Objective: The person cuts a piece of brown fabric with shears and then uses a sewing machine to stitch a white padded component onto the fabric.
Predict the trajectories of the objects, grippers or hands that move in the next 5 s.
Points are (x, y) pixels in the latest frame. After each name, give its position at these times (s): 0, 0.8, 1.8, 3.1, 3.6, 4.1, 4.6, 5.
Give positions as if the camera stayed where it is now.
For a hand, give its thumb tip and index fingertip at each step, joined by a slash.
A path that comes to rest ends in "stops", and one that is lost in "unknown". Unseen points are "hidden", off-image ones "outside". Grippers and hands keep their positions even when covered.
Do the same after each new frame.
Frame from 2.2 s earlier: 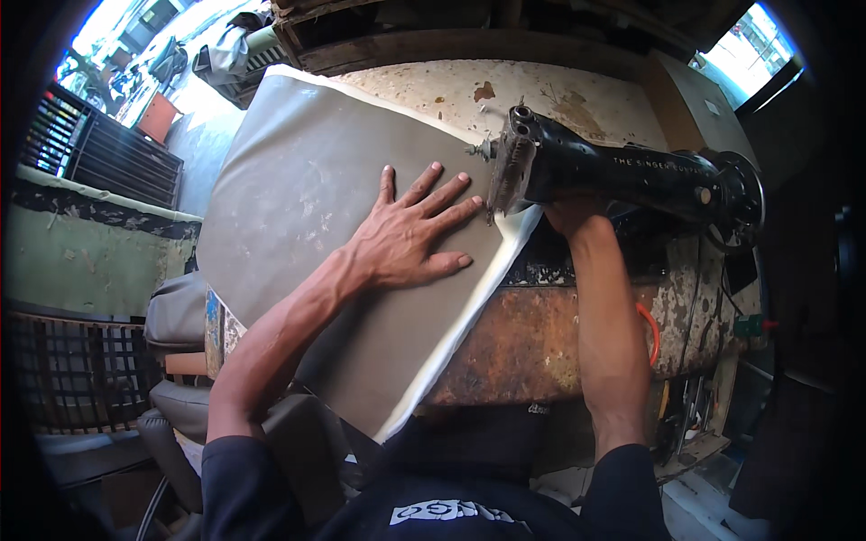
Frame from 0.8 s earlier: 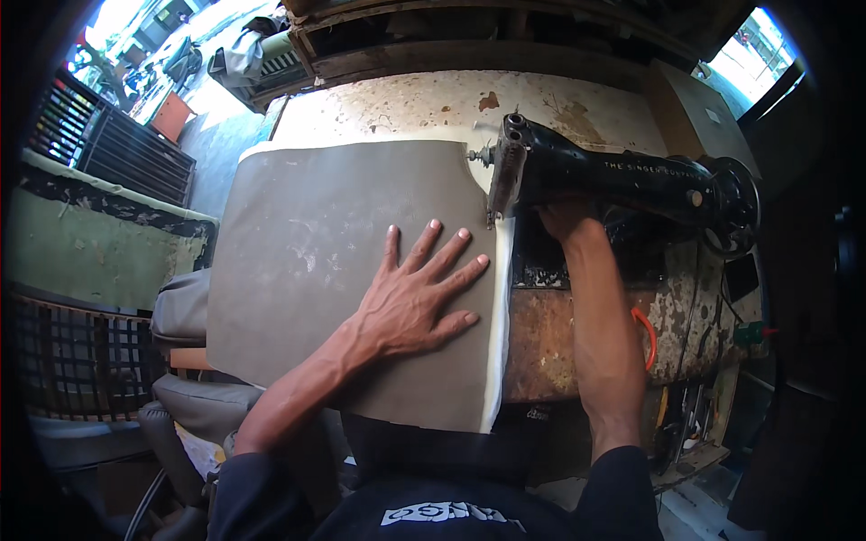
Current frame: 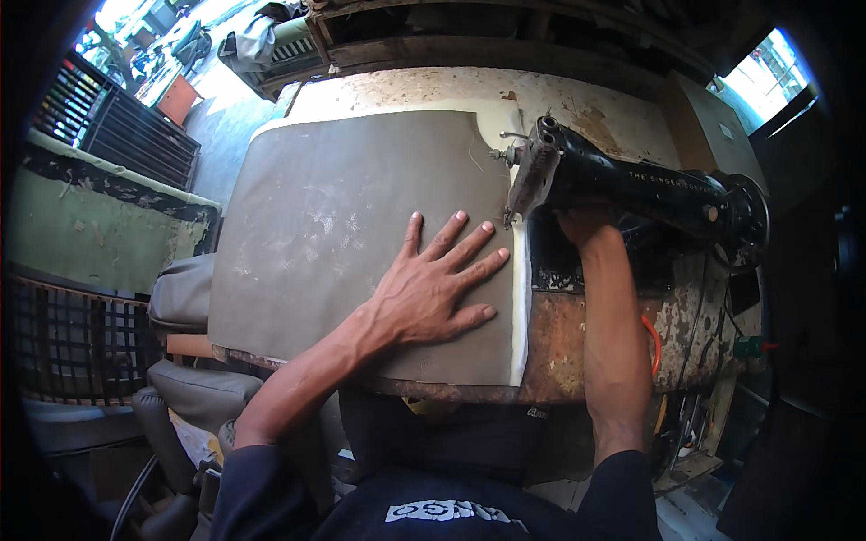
brown fabric panel with white padding: hidden hidden (351, 243) (328, 261) stops
right hand: (552, 187)/(547, 157) (537, 156)/(532, 144) (759, 171)/(751, 185) (539, 357)/(544, 345) (541, 359)/(545, 348) (541, 354)/(543, 341) (543, 359)/(547, 346) (547, 364)/(549, 349)

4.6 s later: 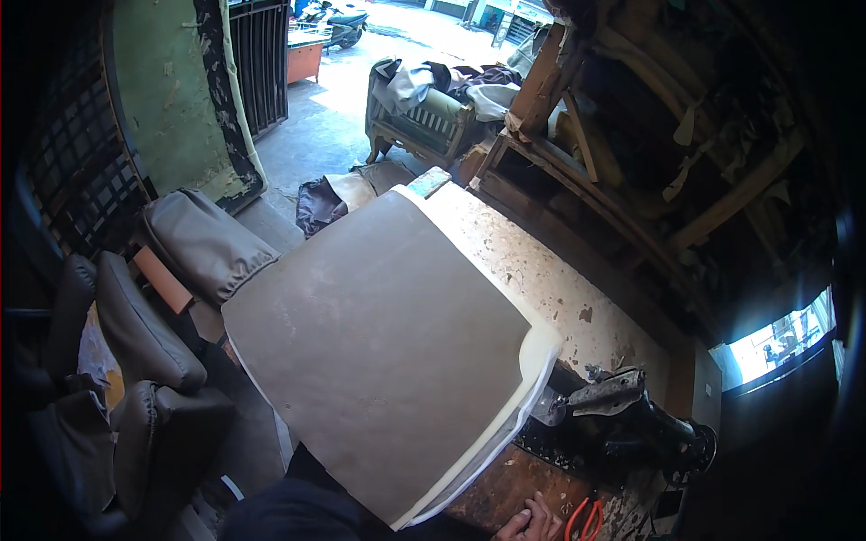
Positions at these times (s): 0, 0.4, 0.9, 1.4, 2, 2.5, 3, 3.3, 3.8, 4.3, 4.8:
metal bobbin case: hidden hidden hidden (497, 521) (427, 391) (436, 408) stops
small sewing bobbin: hidden hidden hidden hidden hidden hidden (496, 441) (496, 441) (495, 442) (500, 443) (494, 476)
white sewing thread: hidden hidden hidden hidden hidden (548, 531) (535, 512) (526, 497) (507, 468) (528, 457) (522, 508)
left hand: (422, 455)/(423, 452) (416, 449)/(417, 446) (430, 531)/(436, 527) (483, 522)/(509, 512) (428, 395)/(437, 377) outside (457, 523)/(467, 521) (459, 514)/(471, 511) (491, 445)/(499, 437) (492, 452)/(499, 438) (487, 485)/(501, 469)
right hand: (530, 508)/(530, 500) (522, 512)/(528, 503) (519, 507)/(525, 499) (505, 507)/(503, 495) (635, 500)/(659, 500) outside outside outside (519, 486)/(519, 478) (552, 471)/(549, 464) (555, 516)/(547, 512)

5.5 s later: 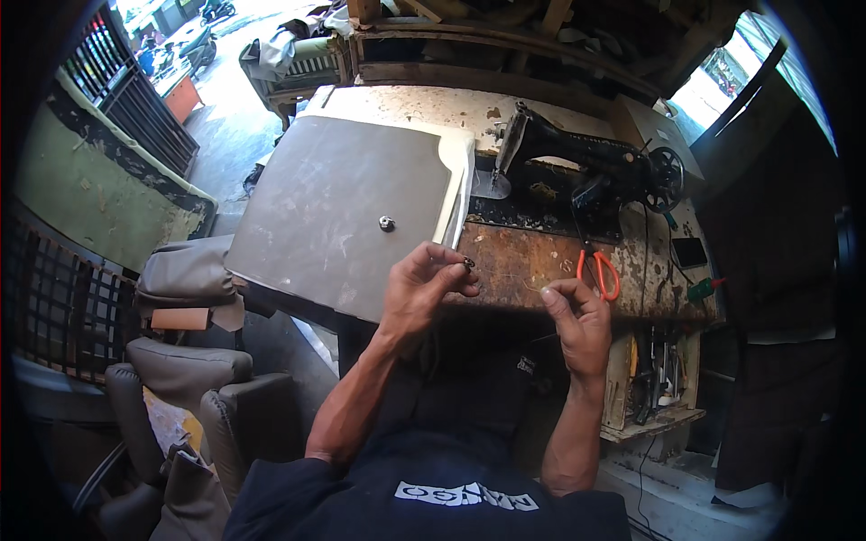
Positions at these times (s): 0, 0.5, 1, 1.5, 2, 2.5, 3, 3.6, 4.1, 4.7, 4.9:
small sewing bobbin: (468, 265) (493, 300) (481, 290) (489, 300) (501, 307) (586, 215) (654, 190) stops
white sewing thread: (511, 284) (488, 283) (489, 305) (491, 306) (501, 298) (563, 285) (634, 327) (646, 269) (651, 227) (638, 234) (639, 230)
left hand: (460, 267)/(460, 259) (477, 297)/(487, 293) (466, 284)/(471, 281) (475, 291)/(480, 288) (490, 302)/(491, 301) (568, 213)/(570, 208) (635, 178)/(637, 178) (645, 188)/(647, 185) (647, 235)/(649, 238) (636, 255)/(634, 257) (636, 252)/(635, 254)
right hand: (545, 293)/(543, 293) (491, 270)/(488, 266) (498, 313)/(497, 309) (495, 317)/(495, 311) (513, 295)/(510, 289) (558, 332)/(557, 327) (618, 384)/(620, 381) (757, 228)/(768, 211) (666, 196)/(664, 170) (667, 165)/(666, 164) (666, 163)/(662, 159)

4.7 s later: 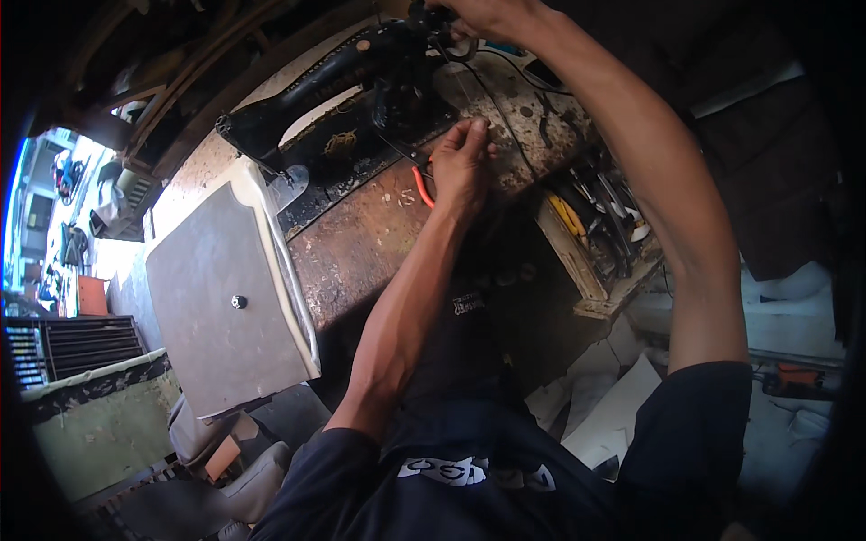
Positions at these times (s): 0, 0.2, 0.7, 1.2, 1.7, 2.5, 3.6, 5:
left hand: (480, 121)/(483, 122) (475, 120)/(479, 120) (486, 125)/(490, 125) (485, 127)/(490, 128) (490, 125)/(494, 126) (494, 127)/(498, 130) (503, 131)/(507, 136) (503, 131)/(506, 137)
right hand: (440, 4)/(441, 4) (435, 4)/(430, 3) (448, 21)/(432, 9) (451, 26)/(429, 8) (449, 8)/(437, 6) (451, 13)/(436, 3) (455, 23)/(431, 5) (458, 24)/(429, 4)

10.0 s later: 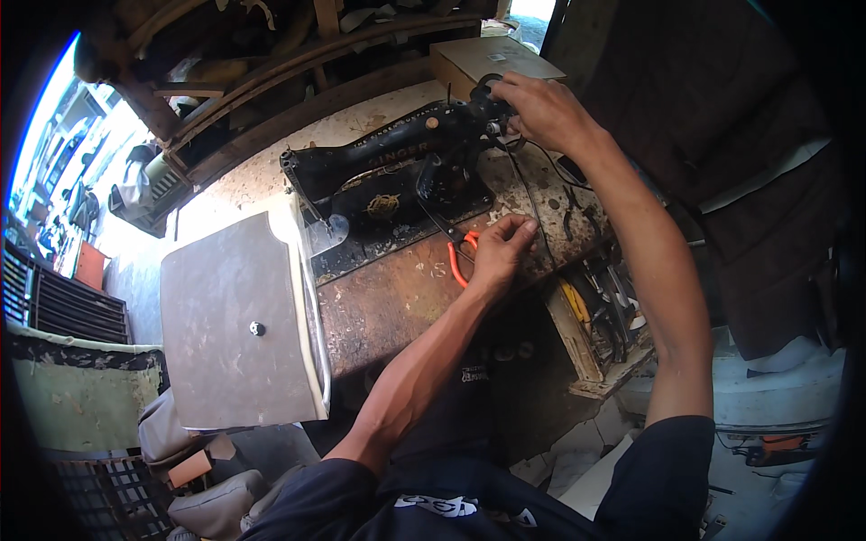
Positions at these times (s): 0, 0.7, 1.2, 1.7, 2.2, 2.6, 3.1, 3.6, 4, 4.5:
metal bobbin case: (257, 329) (257, 329) (257, 329) (257, 329) (257, 329) (257, 329) (257, 329) (257, 329) (262, 319) (285, 344)
small sewing bobbin: (494, 130) (494, 130) (494, 130) (494, 130) (494, 130) (494, 119) (380, 219) (327, 307) (315, 312) (308, 332)
left hand: (536, 224)/(536, 227) (535, 223)/(536, 226) (535, 223)/(536, 226) (533, 224)/(533, 228) (521, 216)/(527, 219) (495, 122)/(501, 130) (385, 223)/(390, 205) (331, 310)/(317, 278) (276, 315)/(269, 301) (296, 340)/(288, 312)
right hand: (515, 119)/(498, 93) (514, 118)/(497, 91) (516, 119)/(498, 92) (514, 121)/(499, 95) (510, 119)/(498, 95) (487, 99)/(500, 95) (493, 113)/(493, 96) (342, 302)/(331, 292) (328, 309)/(322, 294) (322, 323)/(311, 313)

